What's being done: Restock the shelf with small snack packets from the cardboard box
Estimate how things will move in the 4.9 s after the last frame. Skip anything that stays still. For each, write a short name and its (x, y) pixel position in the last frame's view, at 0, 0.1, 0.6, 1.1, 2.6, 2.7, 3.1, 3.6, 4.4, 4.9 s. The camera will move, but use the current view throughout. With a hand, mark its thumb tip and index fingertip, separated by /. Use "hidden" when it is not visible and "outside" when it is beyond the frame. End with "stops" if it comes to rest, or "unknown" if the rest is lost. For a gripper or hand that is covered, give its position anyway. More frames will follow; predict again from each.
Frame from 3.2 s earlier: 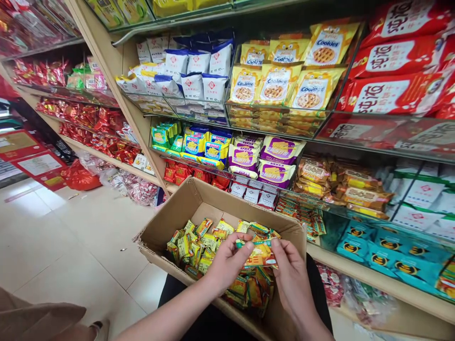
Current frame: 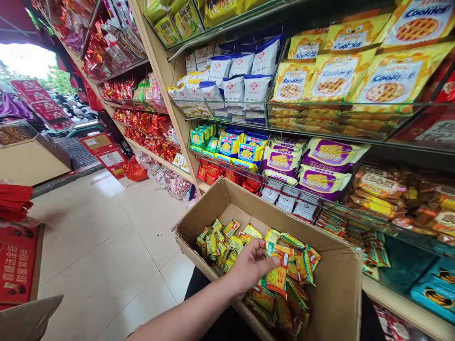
orange-green snack packet: (277, 268) (277, 268) (296, 262) (328, 283) hidden hidden hidden hidden hidden hidden
orange-green snack packet: hidden hidden hidden hidden hidden hidden hidden (312, 304) (299, 289) (311, 297)
left hand: (285, 261)/(274, 252) (284, 261)/(273, 253) (293, 256)/(282, 239) (307, 253)/(308, 266) (259, 250)/(263, 242) (264, 235)/(262, 230) (268, 222)/(267, 219) (306, 296)/(332, 302) (284, 252)/(295, 272) (287, 255)/(295, 260)

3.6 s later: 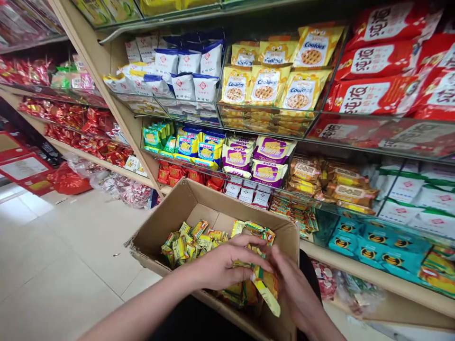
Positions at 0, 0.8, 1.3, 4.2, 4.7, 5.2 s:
orange-green snack packet: (264, 282) (256, 273) (266, 277) hidden hidden hidden
orange-green snack packet: (237, 228) (237, 228) (237, 228) (240, 231) (242, 252) (250, 255)
left hand: (258, 277)/(276, 275) (241, 244)/(254, 259) (246, 245)/(254, 249) (245, 246)/(239, 231) (249, 251)/(248, 249) (240, 237)/(239, 253)
right hand: (273, 255)/(263, 251) (276, 257)/(273, 272) unknown

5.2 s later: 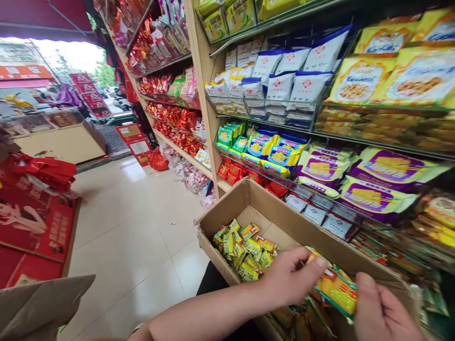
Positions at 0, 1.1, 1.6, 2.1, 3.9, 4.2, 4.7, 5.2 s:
orange-green snack packet: (334, 285) (454, 317) (424, 277) hidden hidden hidden hidden hidden
orange-green snack packet: hidden hidden hidden hidden (290, 250) (360, 291) (353, 308) outside
left hand: (330, 260)/(317, 276) (332, 261)/(319, 278) (305, 305)/(311, 310) unknown
right hand: (355, 280)/(353, 287) outside (424, 273)/(428, 273) (406, 262)/(403, 265) (409, 338)/(417, 320) (360, 294)/(353, 284) (404, 320)/(363, 309) outside

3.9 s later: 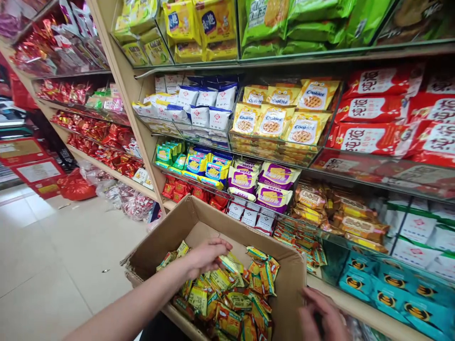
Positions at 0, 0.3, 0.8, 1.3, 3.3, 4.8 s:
orange-green snack packet: (229, 263) (271, 282) (270, 299) (334, 300) hidden hidden
orange-green snack packet: hidden (218, 257) (218, 257) (218, 257) hidden (333, 297)
left hand: (230, 248)/(233, 248) (260, 262)/(263, 274) (254, 268)/(248, 289) (260, 279)/(265, 283) unknown
right hand: (302, 305)/(306, 287) (271, 284)/(270, 277) (296, 292)/(281, 295) (336, 317)/(331, 308) (315, 296)/(312, 290) (340, 304)/(343, 296)

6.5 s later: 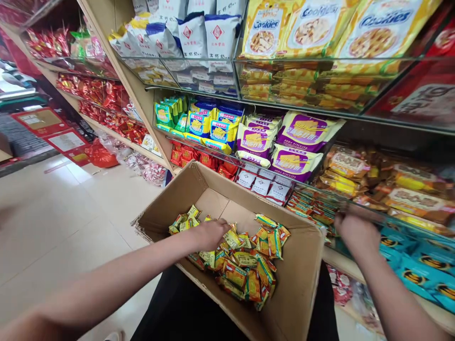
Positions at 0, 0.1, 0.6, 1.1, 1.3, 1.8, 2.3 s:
left hand: (223, 243)/(232, 234) (225, 243)/(237, 230) (230, 244)/(234, 233) (267, 238)/(262, 249) (258, 231)/(250, 251) (257, 229)/(253, 244) (271, 262)/(267, 229)
right hand: (334, 212)/(337, 209) (332, 234)/(335, 229) (323, 292)/(320, 284) (300, 259)/(290, 269) (301, 261)/(290, 274) (282, 274)/(282, 250) (285, 281)/(296, 253)

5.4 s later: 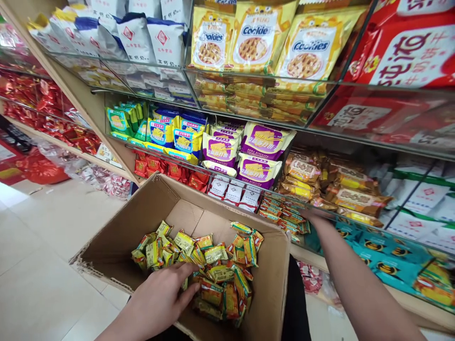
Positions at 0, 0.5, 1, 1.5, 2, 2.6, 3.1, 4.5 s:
orange-green snack packet: (205, 242) (205, 242) (205, 242) (205, 242) (205, 242) (205, 241) (252, 280) (270, 308)

